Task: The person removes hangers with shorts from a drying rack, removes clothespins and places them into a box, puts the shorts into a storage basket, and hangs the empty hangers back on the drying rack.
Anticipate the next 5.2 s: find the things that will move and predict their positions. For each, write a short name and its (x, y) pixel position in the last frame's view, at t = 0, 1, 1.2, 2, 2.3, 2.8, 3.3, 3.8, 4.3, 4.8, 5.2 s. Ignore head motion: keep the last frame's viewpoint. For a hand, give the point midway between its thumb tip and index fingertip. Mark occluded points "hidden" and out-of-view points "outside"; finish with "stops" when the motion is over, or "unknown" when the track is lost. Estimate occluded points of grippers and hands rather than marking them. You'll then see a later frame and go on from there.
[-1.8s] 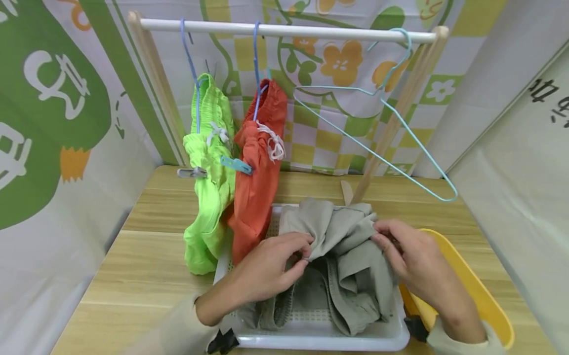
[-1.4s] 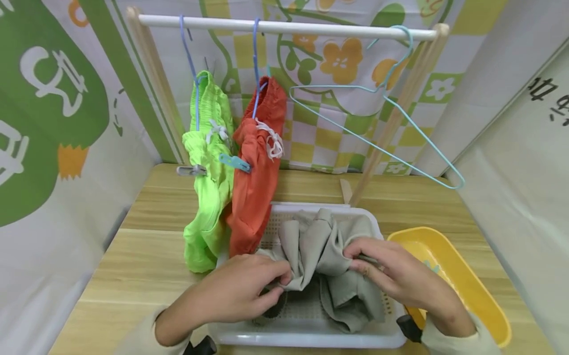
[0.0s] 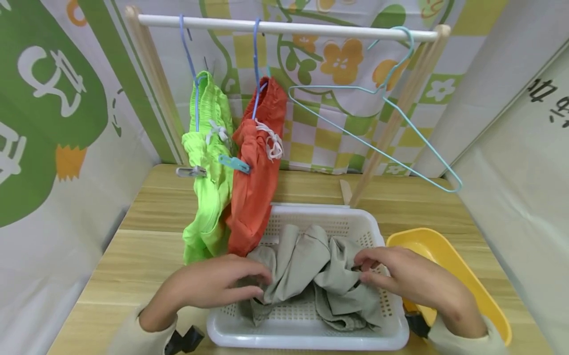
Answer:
grey shorts: (316, 274) (306, 286) stops
orange shorts: (256, 166) (256, 166) (256, 166) (262, 174) (279, 175) (295, 170) (317, 155) (347, 182) (353, 201) (352, 241) (341, 261)
blue wire hanger: (258, 85) (258, 85) (258, 85) (263, 86) (264, 92) (279, 89) (320, 59) (376, 88) (440, 106) (399, 163) (359, 199)
teal clothespin: (234, 164) (234, 164) (234, 164) (266, 169) (289, 160) (321, 148) (378, 138) (457, 174) (527, 205) (499, 223) (465, 235)
teal clothespin: (269, 72) (269, 72) (269, 72) (240, 80) (228, 83) (230, 87) (247, 53) (267, 75) (282, 94) (270, 178) (252, 228)
left hand: (272, 286) (239, 268) (241, 265) (237, 264) (238, 265) (238, 265) (239, 267) (246, 267) (240, 235) (233, 207) (238, 236)
right hand: (358, 269) (277, 206) (260, 193) (283, 184) (305, 172) (337, 158) (382, 148) (448, 178) (497, 199) (480, 213) (455, 229)

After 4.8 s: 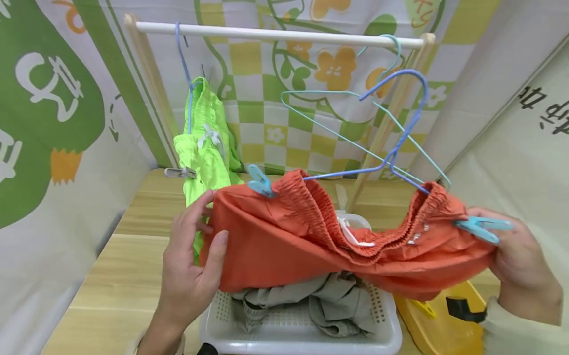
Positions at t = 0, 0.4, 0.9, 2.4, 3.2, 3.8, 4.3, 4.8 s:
orange shorts: (342, 245) (332, 265) (317, 271) (312, 283) stops
blue wire hanger: (388, 168) (350, 203) (320, 213) (319, 236) stops
teal clothespin: (483, 227) (452, 239) (409, 241) (393, 260) (394, 264) (414, 256) (425, 263) hidden
teal clothespin: (260, 181) (243, 231) (225, 245) (234, 261) stops
left hand: (224, 210) (230, 239) (215, 254) (223, 264) (225, 264) stops
right hand: (469, 217) (445, 233) (405, 240) (401, 255) (408, 265) (429, 254) (428, 262) (423, 261)

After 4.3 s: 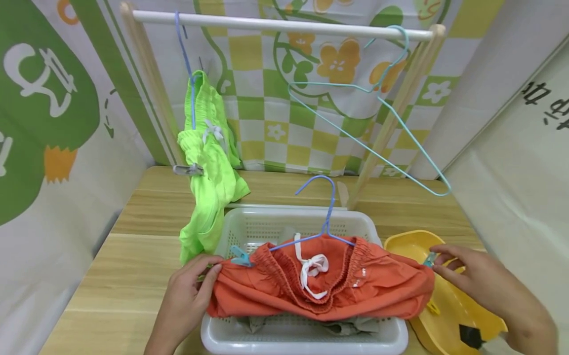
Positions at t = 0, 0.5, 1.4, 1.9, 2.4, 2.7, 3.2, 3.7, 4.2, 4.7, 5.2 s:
orange shorts: (317, 283) (317, 283) (326, 285) (328, 281) (329, 279) (328, 279) (328, 279) (324, 283) (316, 286) stops
teal clothespin: (241, 257) (241, 257) (241, 257) (237, 264) (241, 263) (243, 262) (246, 261) (249, 259) (328, 241) (417, 240) (420, 256)
right hand: (432, 259) (428, 259) (268, 262) (235, 264) (244, 260) (245, 270) (245, 270) (250, 257) (333, 241) (423, 240) (423, 255)

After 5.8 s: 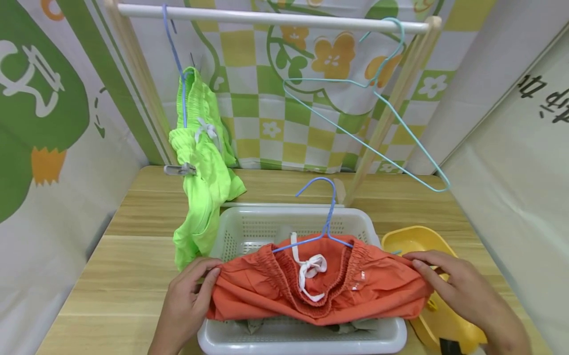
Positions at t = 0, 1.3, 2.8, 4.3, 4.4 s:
orange shorts: (317, 284) (317, 280) (329, 273) (341, 262) (341, 261)
blue wire hanger: (325, 236) (329, 233) (311, 238) (297, 238) (297, 237)
left hand: (227, 266) (232, 268) (264, 269) (241, 267) (241, 267)
right hand: (410, 261) (407, 265) (411, 249) (440, 228) (438, 227)

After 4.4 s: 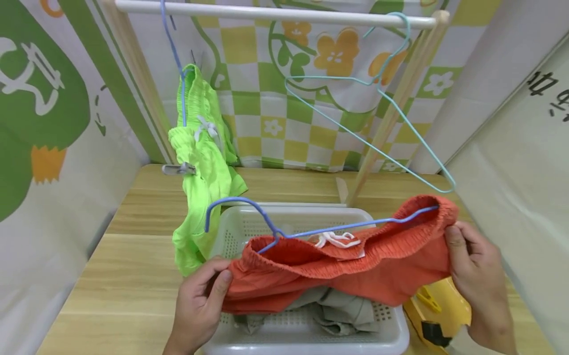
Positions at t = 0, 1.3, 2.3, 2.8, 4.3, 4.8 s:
orange shorts: (342, 262) (312, 283) (306, 288) (305, 289) (311, 290) (312, 289)
blue wire hanger: (298, 238) (324, 233) (339, 260) (338, 258) (412, 251) (438, 200)
left hand: (241, 268) (260, 262) (278, 272) (275, 273) (264, 274) (260, 280)
right hand: (443, 229) (353, 274) (332, 305) (359, 274) (474, 245) (489, 235)

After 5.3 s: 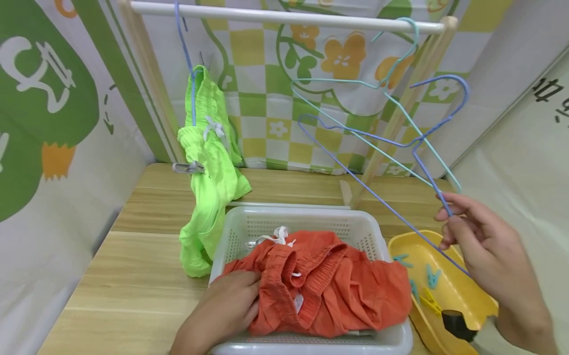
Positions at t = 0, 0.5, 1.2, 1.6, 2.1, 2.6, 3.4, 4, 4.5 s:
blue wire hanger: (400, 166) (373, 132) (365, 113) (374, 106) (371, 113) stops
grey clothespin: (188, 168) (188, 168) (188, 168) (188, 168) (188, 168) (188, 168) (188, 168) (188, 168) (217, 165)
left hand: (270, 290) (268, 291) (270, 287) (257, 276) (250, 272) (250, 273) (252, 277) stops
right hand: (445, 206) (420, 170) (408, 149) (415, 145) (412, 147) (412, 150) (250, 188) (202, 187) (222, 179)

